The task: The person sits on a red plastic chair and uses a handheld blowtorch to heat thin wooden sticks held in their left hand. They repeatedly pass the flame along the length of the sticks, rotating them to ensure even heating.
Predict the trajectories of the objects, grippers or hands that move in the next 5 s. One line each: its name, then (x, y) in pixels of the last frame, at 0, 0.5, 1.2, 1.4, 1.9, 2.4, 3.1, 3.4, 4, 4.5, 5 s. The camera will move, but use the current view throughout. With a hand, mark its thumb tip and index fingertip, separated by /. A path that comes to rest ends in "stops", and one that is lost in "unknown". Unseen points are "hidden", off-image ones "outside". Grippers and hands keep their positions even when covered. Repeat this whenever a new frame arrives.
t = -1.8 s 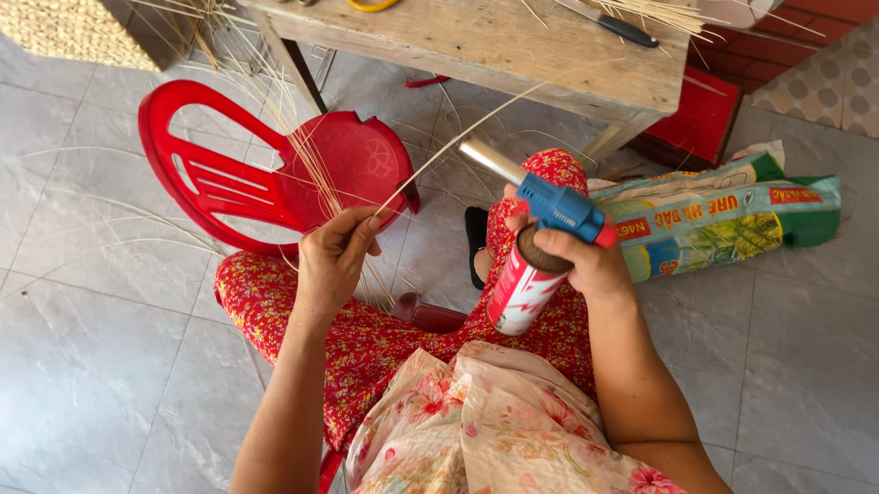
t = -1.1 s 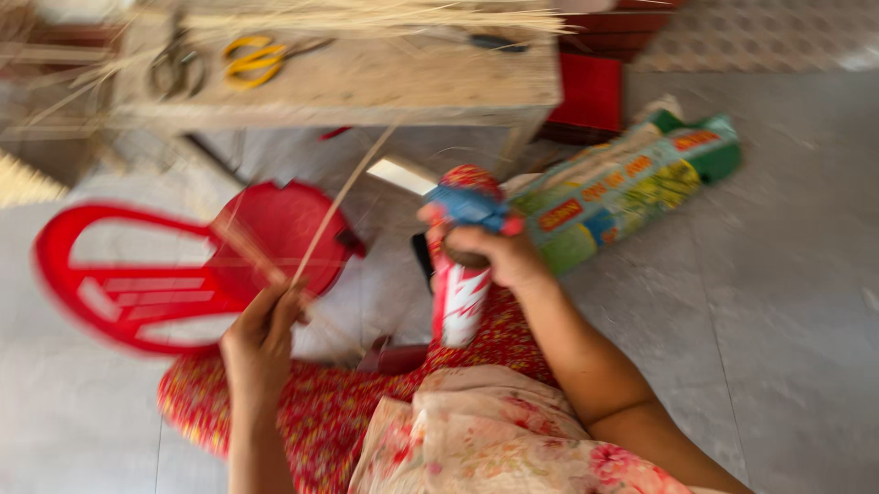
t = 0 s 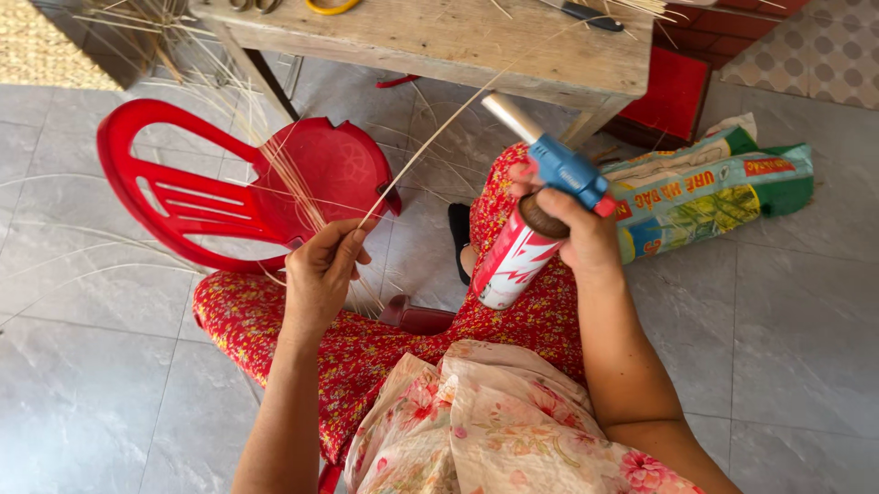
blue blowtorch on red gas canister: (538, 220) (469, 247) (531, 192) (521, 225) (499, 229) (502, 238) (468, 230) (480, 183) (465, 238) (484, 225) (481, 223)
thin wooden stick: (419, 152) (477, 155) (423, 165) (404, 134) (403, 126) (408, 120) (430, 205) (423, 160) (365, 161) (390, 142) (387, 133)
left hand: (361, 231)/(368, 221) (404, 245)/(413, 235) (336, 239)/(342, 227) (328, 229)/(336, 218) (331, 226)/(336, 215) (330, 227)/(337, 217) (394, 248)/(404, 235) (344, 231)/(354, 228) (310, 222)/(318, 215) (311, 223)/(320, 218) (320, 222)/(331, 215)
right hand: (544, 194)/(533, 163) (451, 239)/(438, 206) (532, 169)/(523, 124) (525, 206)/(510, 165) (498, 206)/(488, 167) (501, 217)/(487, 179) (467, 206)/(453, 162) (482, 156)/(472, 101) (462, 221)/(445, 183) (485, 201)/(476, 164) (483, 199)/(471, 160)

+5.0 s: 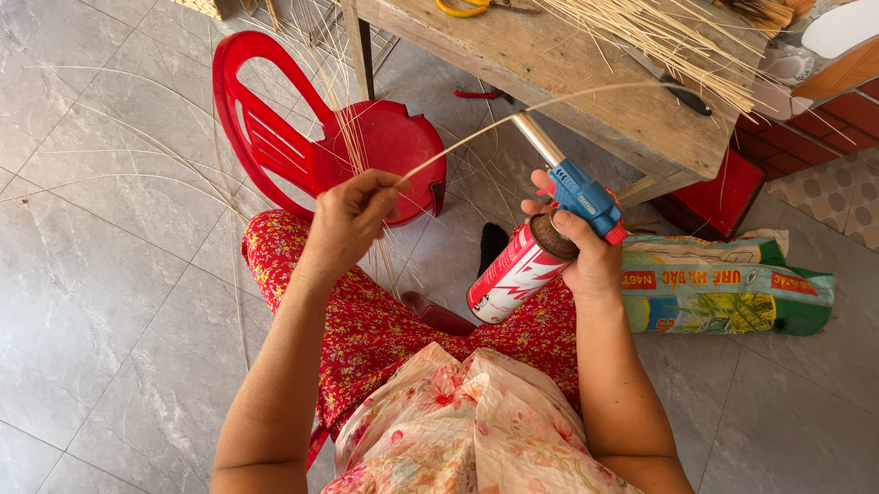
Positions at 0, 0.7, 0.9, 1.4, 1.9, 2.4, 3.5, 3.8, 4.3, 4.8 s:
blue blowtorch on red gas canister: (548, 237) (531, 217) (519, 255) (559, 233) (559, 188) (482, 195) (502, 163) (493, 165) (487, 155) (481, 146)
thin wooden stick: (488, 128) (495, 149) (494, 136) (512, 173) (441, 175) (406, 115) hidden hidden hidden hidden
left hand: (395, 189)/(405, 186) (407, 192)/(414, 189) (399, 186)/(405, 185) (414, 213)/(423, 211) (341, 221)/(337, 224) (385, 166)/(398, 157) (209, 269)/(188, 263) (240, 158)/(238, 141) (377, 189)/(376, 174) (376, 172)/(370, 162)
right hand: (561, 215)/(556, 177) (541, 197)/(536, 150) (520, 241)/(509, 204) (575, 214)/(568, 171) (572, 162)/(572, 127) (492, 169)/(471, 118) (513, 137)/(512, 103) (504, 140)/(501, 108) (495, 136)/(489, 115) (484, 129)/(479, 112)

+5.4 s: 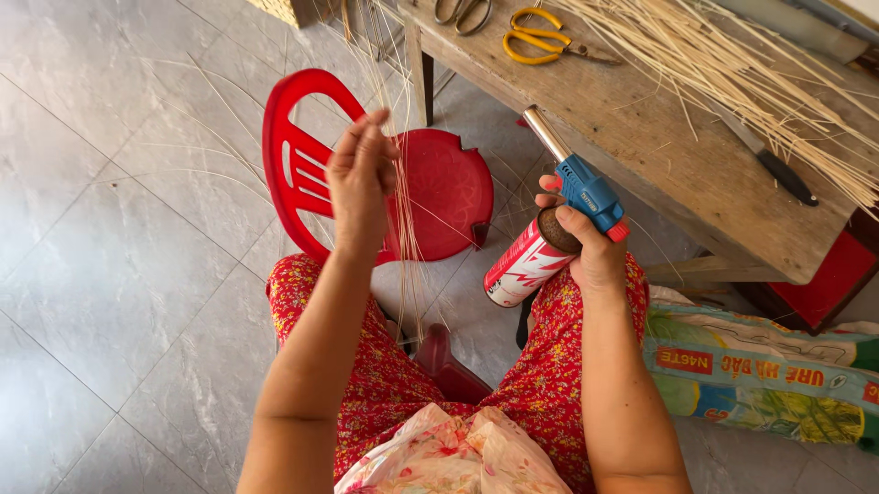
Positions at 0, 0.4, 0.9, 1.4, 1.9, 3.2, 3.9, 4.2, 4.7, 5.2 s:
blue blowtorch on red gas canister: (554, 232) (572, 247) (578, 271) (548, 316) (541, 329) (664, 338) (570, 356) (571, 351) (546, 362) (539, 359)
thin wooden stick: (382, 99) (356, 58) (435, 195) (490, 274) (496, 280) (504, 215) (492, 211) (491, 208) (486, 192) (482, 196)
left hand: (373, 129)/(385, 114) (313, 94)/(327, 78) (390, 246)/(401, 236) (439, 295)/(449, 286) (452, 292)/(459, 289) (408, 255)/(416, 249) (408, 249)/(415, 242) (411, 250)/(417, 242) (411, 248)/(419, 239) (421, 250)/(433, 241)
right hand: (563, 209)/(564, 176) (587, 226)/(590, 188) (598, 259)/(587, 209) (556, 309)/(546, 259) (542, 323)/(536, 274) (690, 328)/(700, 277) (572, 348)/(567, 297) (578, 344)/(577, 294) (545, 356)/(537, 310) (542, 354)/(540, 291)

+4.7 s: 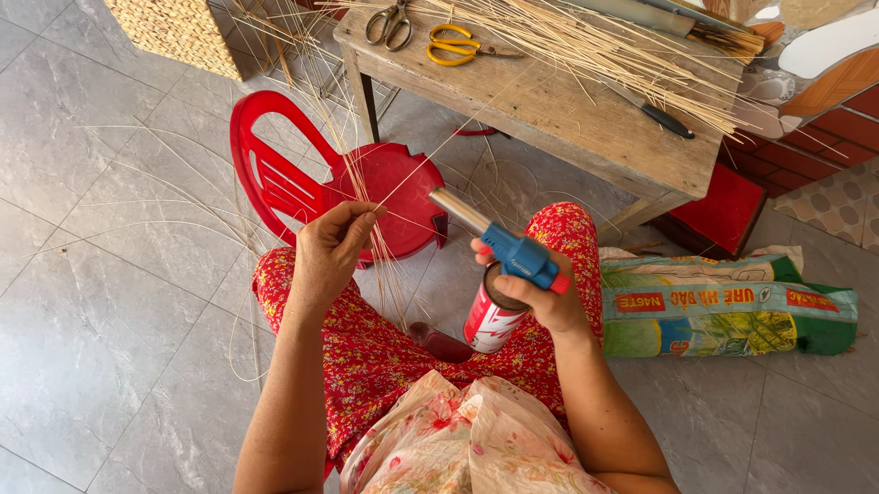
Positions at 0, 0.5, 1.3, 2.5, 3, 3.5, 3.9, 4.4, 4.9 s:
blue blowtorch on red gas canister: (505, 288) (498, 286) (525, 226) (498, 281) (515, 243) (547, 245) (526, 271) (554, 233) (529, 264)
thin wooden stick: (429, 158) (426, 162) (432, 174) (435, 163) (479, 205) (446, 173) stops
left hand: (372, 216)/(379, 210) (382, 217)/(392, 210) (373, 221)/(382, 213) (383, 219)/(388, 215) (427, 243)/(432, 239) (391, 222)/(394, 219) stops
right hand: (502, 281)/(490, 248) (499, 277)/(489, 231) (533, 207)/(527, 163) (500, 272)/(482, 232) (517, 224)/(510, 182) (558, 227)/(553, 185) (524, 255)/(515, 219) (563, 206)/(562, 182) (535, 245)/(525, 210)

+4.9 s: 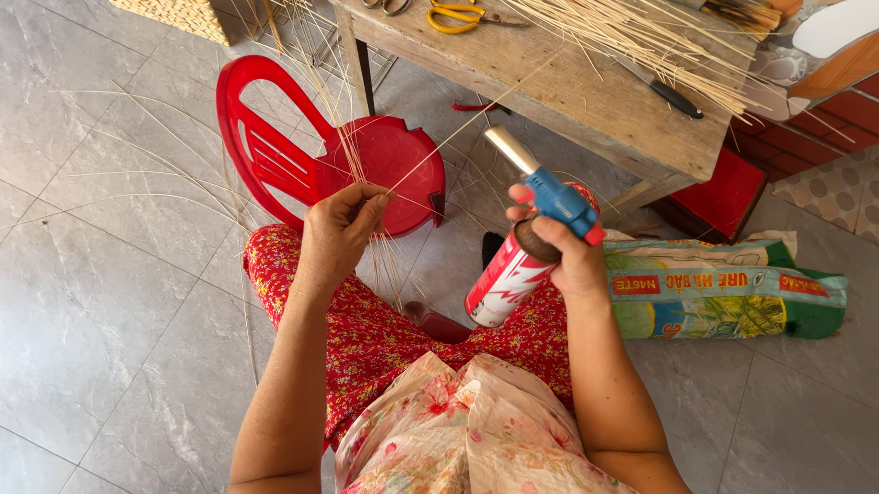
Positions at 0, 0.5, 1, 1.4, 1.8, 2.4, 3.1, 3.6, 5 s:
blue blowtorch on red gas canister: (533, 243) (482, 239) (531, 205) (495, 267) (526, 238) (482, 216) (504, 241) (500, 246) (457, 217)
thin wooden stick: (442, 145) (483, 154) (431, 159) (425, 151) (430, 154) (453, 175) (407, 147) (406, 147) (426, 177)
left hand: (386, 197)/(389, 196) (425, 205)/(430, 201) (375, 195)/(380, 194) (368, 187)/(374, 187) (374, 192)/(379, 192) (415, 207)/(419, 200) (356, 189)/(360, 187) (357, 191)/(360, 189) (395, 210)/(403, 206)
right hand: (541, 223)/(530, 186) (481, 222)/(470, 189) (543, 182)/(534, 139) (491, 251)/(481, 215) (531, 211)/(527, 185) (483, 192)/(472, 153) (506, 228)/(491, 181) (501, 225)/(497, 184) (449, 196)/(447, 175)

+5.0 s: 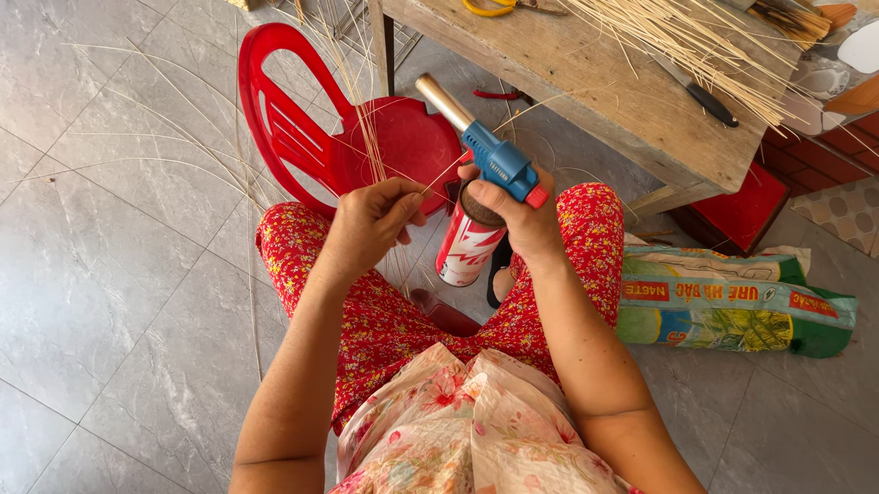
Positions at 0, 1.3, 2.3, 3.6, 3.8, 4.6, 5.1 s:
blue blowtorch on red gas canister: (482, 207) (516, 250) (522, 185) (505, 239) (487, 239) (499, 237) (520, 225)
thin wooden stick: (453, 163) (445, 129) (449, 139) (426, 134) (439, 173) (421, 143) (428, 136)
left hand: (419, 195)/(427, 191) (404, 175)/(410, 177) (406, 185)/(417, 187) (401, 181)/(415, 172) (426, 195)/(435, 193) (382, 178)/(390, 182) (377, 179)/(386, 186)
right hand: (477, 185)/(475, 163) (519, 236)/(512, 197) (529, 159)/(524, 120) (509, 221)/(499, 179) (485, 223)/(474, 188) (496, 225)/(484, 190) (528, 205)/(522, 164)

